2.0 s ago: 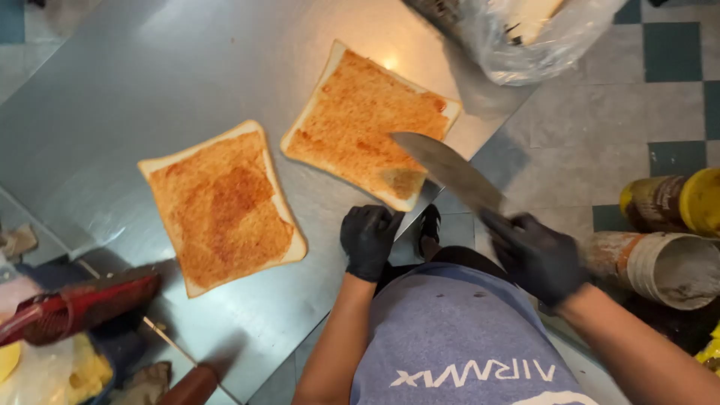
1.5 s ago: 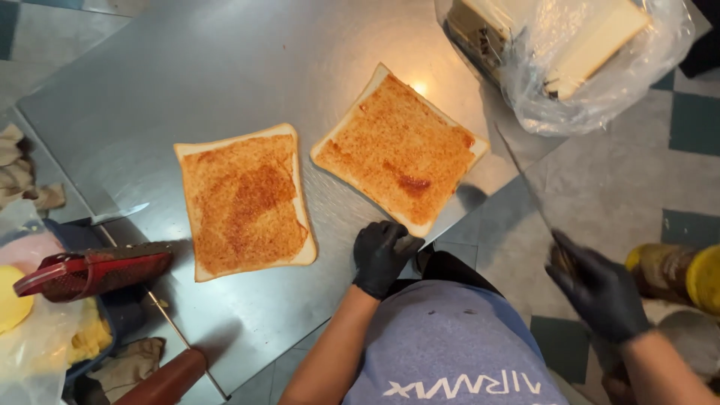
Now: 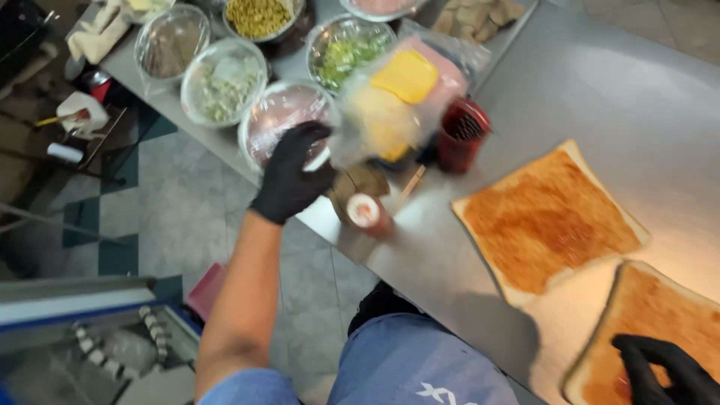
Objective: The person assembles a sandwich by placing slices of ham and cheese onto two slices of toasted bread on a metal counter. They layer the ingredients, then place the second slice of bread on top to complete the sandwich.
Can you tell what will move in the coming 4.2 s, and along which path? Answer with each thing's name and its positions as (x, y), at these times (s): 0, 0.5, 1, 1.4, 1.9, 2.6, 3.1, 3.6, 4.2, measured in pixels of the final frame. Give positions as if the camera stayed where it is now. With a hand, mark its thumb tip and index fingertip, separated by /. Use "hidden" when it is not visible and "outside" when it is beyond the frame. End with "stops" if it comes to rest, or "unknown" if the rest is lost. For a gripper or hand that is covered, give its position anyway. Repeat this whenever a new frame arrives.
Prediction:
translucent plastic sheet: (403, 96) (401, 81) (279, 138) (263, 139) stops
small stack of cheese slices: (405, 77) (392, 77) (283, 127) stops
pink ham slice: hidden hidden hidden hidden (422, 82) (414, 69) (463, 112) (565, 321) (612, 374)
left hand: (341, 165)/(331, 128) (347, 93)/(364, 81) (232, 138)/(255, 130) (247, 198)/(257, 140) (272, 179)/(276, 146) (274, 164)/(280, 149) (282, 181)/(303, 152) (507, 266)/(574, 295) outside/(613, 392)
right hand: (642, 334)/(644, 329) (391, 156)/(391, 143) (417, 108)/(406, 80) (414, 74)/(427, 48) (405, 69)/(421, 43) (408, 61)/(428, 47) (496, 106)/(522, 49) (565, 401)/(568, 386) outside/(639, 404)

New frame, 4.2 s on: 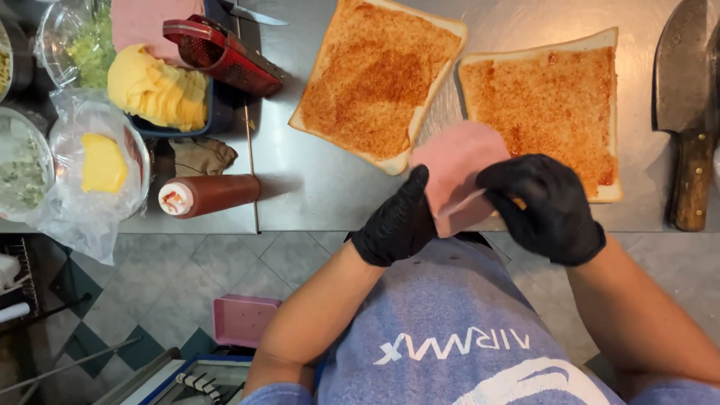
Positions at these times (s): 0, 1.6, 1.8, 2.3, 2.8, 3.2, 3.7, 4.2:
pink ham slice: (459, 171) (401, 190) (413, 156) (420, 153) (416, 154) (440, 180) (446, 185) (433, 181)
left hand: (498, 198)/(468, 185) (430, 191)/(415, 199) (423, 190)/(433, 176) (363, 139)/(425, 123) (445, 150)/(439, 153) (435, 170)/(437, 168) (432, 205)/(434, 176) (417, 166)/(418, 164)
right hand: (493, 189)/(488, 180) (473, 125)/(466, 111) (443, 213)/(432, 196) (442, 197)/(441, 192) (437, 202)/(435, 194) (434, 177)/(424, 151) (435, 173)/(430, 157) (443, 165)/(455, 142)

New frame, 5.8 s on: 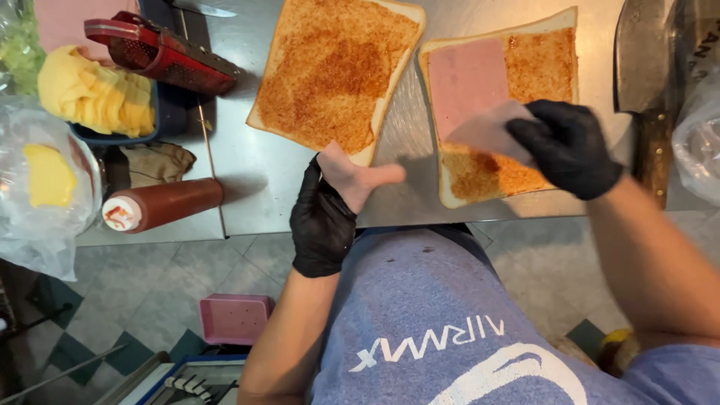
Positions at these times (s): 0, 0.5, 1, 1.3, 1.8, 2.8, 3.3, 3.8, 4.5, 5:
pink ham slice: (495, 129) (535, 133) (531, 85) (531, 75) stops
pink ham slice: (354, 180) (360, 195) (383, 210) (464, 196) (493, 212) (476, 160) stops
pink ham slice: hidden hidden hidden hidden hidden hidden hidden (122, 18) (128, 18) (99, 16)
left hand: (318, 165)/(338, 141) (365, 198)/(346, 166) (360, 211)/(365, 197) (458, 217)/(459, 197) (466, 206)/(475, 195) (452, 129)/(446, 108) (170, 285)/(187, 268) (58, 26)/(52, 5) (100, 58)/(85, 18) (54, 34)/(54, 22)
right hand: (509, 128)/(518, 126) (535, 115)/(529, 103) (509, 45)/(513, 24) (483, 209)/(464, 129) (521, 198)/(526, 187) (504, 123)/(515, 98) (401, 141)/(402, 122) (242, 186)/(230, 172) (278, 195)/(269, 182) (288, 198)/(279, 186)

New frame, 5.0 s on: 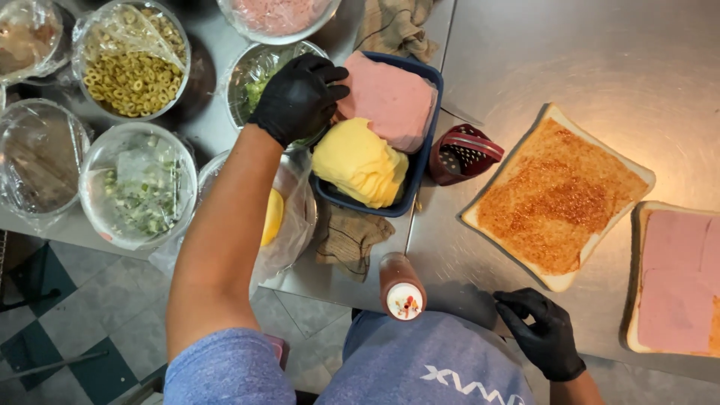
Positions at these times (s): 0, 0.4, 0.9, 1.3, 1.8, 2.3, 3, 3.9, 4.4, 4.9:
small stack of cheese slices: (272, 217) (272, 217) (272, 217) (272, 217) (272, 217) (272, 217) (272, 217) (272, 217) (274, 216) (256, 235)
pink ham slice: (385, 99) (391, 97) (701, 130) outside outside outside stops
left hand: (335, 100)/(342, 91) (388, 64)/(384, 60) outside outside outside outside outside (485, 362)/(477, 315) (270, 217)/(282, 178) (255, 203)/(253, 225)
right hand: (500, 308)/(497, 294) (495, 309)/(493, 297) (658, 294)/(651, 257) outside outside outside (718, 404)/(703, 388) (622, 357)/(631, 312) (534, 342)/(531, 313) (512, 336)/(506, 307)

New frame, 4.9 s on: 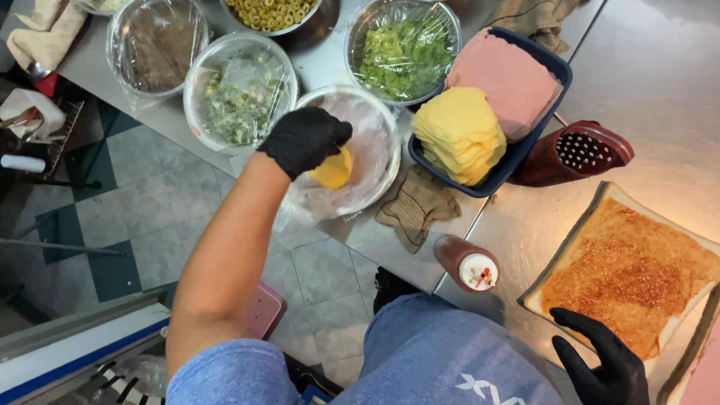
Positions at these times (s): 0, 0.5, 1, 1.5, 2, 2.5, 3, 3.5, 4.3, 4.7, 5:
translucent plastic sheet: (321, 180) (330, 132) (332, 165) (324, 164) stops
small stack of cheese slices: (332, 166) (319, 150) (275, 148) (493, 196) outside outside outside (708, 375) (633, 334) (644, 332) (639, 327)
left hand: (345, 134)/(334, 155) (285, 143)/(312, 128) (238, 144)/(232, 124) (444, 245)/(425, 173) outside outside/(702, 366) outside/(682, 371) (676, 380)/(669, 330) (626, 345)/(632, 320) (633, 349)/(637, 332) (627, 334)/(631, 317)
right hand: (558, 343)/(560, 313) (572, 277)/(573, 248) (378, 163)/(379, 164) (547, 267)/(555, 227) outside outside outside outside (625, 363)/(656, 341) (647, 340)/(655, 339) (622, 339)/(654, 326)

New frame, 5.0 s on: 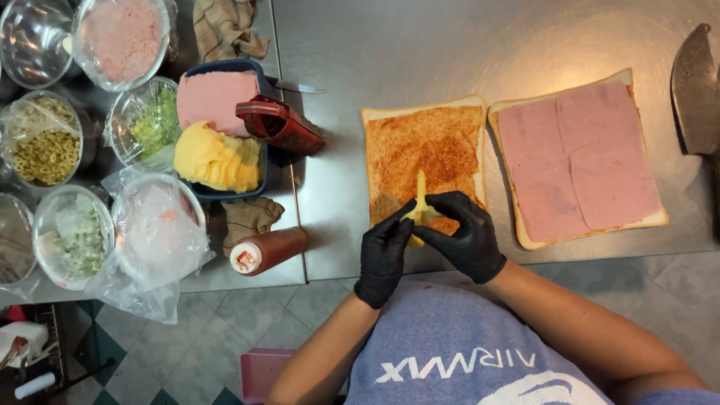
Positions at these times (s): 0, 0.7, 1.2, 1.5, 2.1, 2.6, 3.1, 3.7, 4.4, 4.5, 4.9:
small stack of cheese slices: (421, 206) (408, 213) (418, 217) (404, 198) (380, 188) (384, 198) (407, 198) (454, 191) (497, 201) (506, 203) (512, 195)
single cheese slice: hidden (445, 200) (438, 217) (446, 207) (539, 153) (523, 130) (531, 133) stops
left hand: (411, 218)/(410, 203) (395, 211)/(398, 206) (403, 223)/(408, 206) (382, 194)/(383, 184) (354, 193)/(355, 183) (359, 199)/(363, 189) (375, 204)/(378, 193) (446, 225)/(429, 182) (473, 223)/(464, 205) (479, 230)/(471, 212) (497, 220)/(491, 207)
right hand: (415, 224)/(427, 198) (456, 197)/(452, 195) (440, 206)/(448, 197) (457, 204)/(464, 198) (547, 145)/(555, 132) (536, 122)/(544, 112) (547, 121)/(553, 115) (473, 217)/(479, 181) (509, 237)/(529, 197) (519, 237)/(539, 203) (523, 229)/(538, 202)

